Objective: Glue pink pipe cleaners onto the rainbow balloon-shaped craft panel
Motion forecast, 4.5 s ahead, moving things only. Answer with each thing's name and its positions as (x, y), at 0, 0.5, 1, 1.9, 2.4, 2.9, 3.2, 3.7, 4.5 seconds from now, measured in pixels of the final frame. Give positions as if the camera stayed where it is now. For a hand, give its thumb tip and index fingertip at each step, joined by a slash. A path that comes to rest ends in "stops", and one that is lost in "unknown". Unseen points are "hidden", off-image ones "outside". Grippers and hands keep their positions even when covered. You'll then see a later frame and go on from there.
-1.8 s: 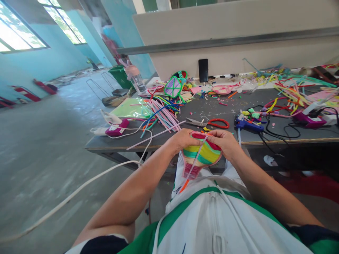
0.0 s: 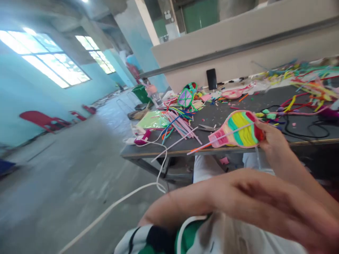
rainbow balloon-shaped craft panel: (238, 130) (236, 133) (233, 136) (217, 154) (217, 155) (217, 157) (216, 158) (216, 158) (215, 161)
pale pink pipe cleaner: (222, 138) (221, 141) (220, 145) (210, 165) (210, 166) (209, 168) (210, 169) (209, 170) (207, 174)

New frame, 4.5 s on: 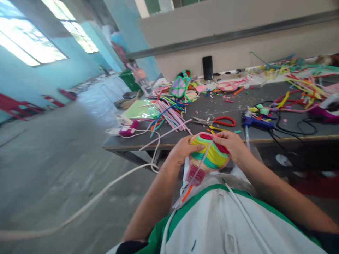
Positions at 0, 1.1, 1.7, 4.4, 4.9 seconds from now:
rainbow balloon-shaped craft panel: (207, 155) (215, 145) (218, 142) (215, 142) (213, 142)
pale pink pipe cleaner: (198, 169) (206, 155) (208, 152) (185, 126) (185, 126)
pale pink pipe cleaner: (165, 134) (164, 135) (176, 116) stops
left hand: (206, 148)/(206, 140) (166, 134)/(169, 135) (183, 130)/(185, 128) unknown
right hand: (212, 138)/(215, 138) (226, 128)/(228, 127) (229, 126)/(231, 126) (227, 128)/(227, 127) (225, 127)/(226, 127)

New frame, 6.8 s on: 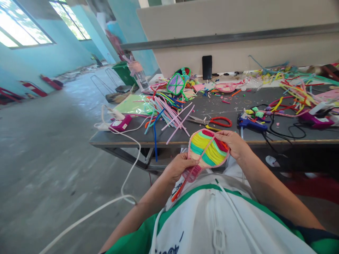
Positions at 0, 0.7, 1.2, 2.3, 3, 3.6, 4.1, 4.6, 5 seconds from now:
left hand: (201, 162)/(201, 158) (200, 165)/(202, 161) (199, 166)/(201, 161) (200, 167)/(202, 163) (201, 167)/(203, 161) (201, 167)/(202, 162) (201, 167)/(202, 163) (190, 157)/(193, 164) (192, 171)/(197, 167)
right hand: (213, 135)/(214, 135) (212, 139)/(212, 136) (214, 142)/(210, 137) (212, 141)/(208, 137) (211, 141)/(210, 136) (211, 144)/(207, 139) (211, 143)/(207, 139) (211, 141)/(210, 137) (211, 141)/(210, 136)

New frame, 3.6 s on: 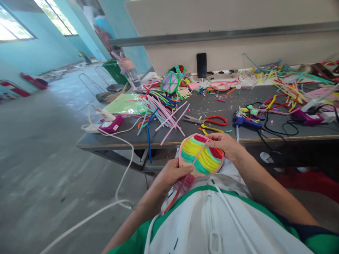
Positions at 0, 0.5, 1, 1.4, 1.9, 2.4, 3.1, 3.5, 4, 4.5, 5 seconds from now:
rainbow balloon-shaped craft panel: (200, 158) (200, 158) (200, 156) (199, 156) (200, 155) (196, 159) (196, 162) (194, 163) (194, 165) (193, 166) (193, 167)
salmon pink pipe cleaner: (191, 169) (190, 170) (187, 170) (186, 170) (186, 170) (185, 171) (185, 173) (184, 174) (185, 176) (185, 178) (185, 179)
left hand: (197, 168)/(198, 163) (196, 169)/(198, 163) (185, 159)/(188, 166) (187, 173)/(192, 168) (187, 177)/(192, 170) (194, 161)/(197, 148) (196, 161)/(197, 152) (195, 162)/(195, 152) (196, 164)/(196, 154) (195, 157)/(190, 152) (197, 159)/(198, 153)
right hand: (206, 144)/(203, 139) (206, 143)/(202, 139) (206, 141)/(205, 137) (206, 141)/(205, 136) (205, 141)/(205, 137) (201, 143)/(201, 141) (199, 147)/(198, 144) (200, 152)/(195, 145) (198, 150)/(196, 148) (196, 153)/(195, 152) (196, 152)/(193, 151)

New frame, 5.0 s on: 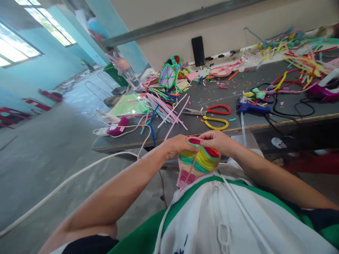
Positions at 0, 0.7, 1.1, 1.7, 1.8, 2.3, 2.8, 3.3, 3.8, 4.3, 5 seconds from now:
rainbow balloon-shaped craft panel: (197, 160) (197, 161) (198, 161) (198, 161) (198, 161) (198, 161) (198, 162) (198, 159) (199, 160) (199, 159) (186, 120)
salmon pink pipe cleaner: (190, 171) (190, 172) (190, 172) (190, 173) (190, 173) (191, 172) (191, 173) (190, 170) (191, 172) (191, 170) (188, 142)
left hand: (200, 151)/(201, 145) (200, 152)/(201, 147) (200, 152)/(201, 148) (200, 152)/(202, 147) (201, 152)/(202, 148) (202, 152)/(203, 148) (202, 152)/(203, 148) (196, 158)/(198, 152) (200, 159)/(199, 153) (199, 160)/(199, 152) (186, 118)/(186, 113)
right hand: (198, 145)/(196, 144) (198, 144)/(198, 144) (200, 146)/(198, 145) (202, 144)/(198, 142) (204, 144)/(199, 142) (202, 147)/(199, 144) (200, 146)/(199, 145) (200, 145)/(199, 143) (202, 147)/(199, 144) (201, 145)/(200, 142) (220, 115)/(219, 111)

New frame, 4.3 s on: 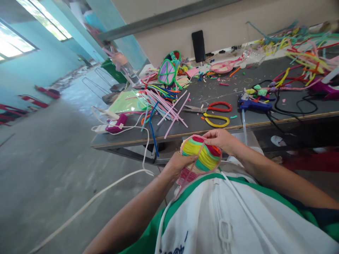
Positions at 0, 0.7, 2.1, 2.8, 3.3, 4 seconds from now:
rainbow balloon-shaped craft panel: (200, 157) (187, 117) (192, 119) (192, 123) (193, 125) (196, 129)
salmon pink pipe cleaner: (191, 168) (189, 140) (189, 139) (187, 146) (187, 147) (190, 151)
left hand: (200, 157)/(199, 150) (187, 115)/(186, 110) (193, 118)/(192, 111) (194, 123)/(192, 116) (195, 125)/(193, 118) (199, 130)/(196, 124)
right hand: (202, 143)/(201, 140) (221, 112)/(220, 108) (209, 89)/(210, 90) (201, 99)/(201, 98) (198, 103)/(199, 105) (204, 108)/(203, 109)

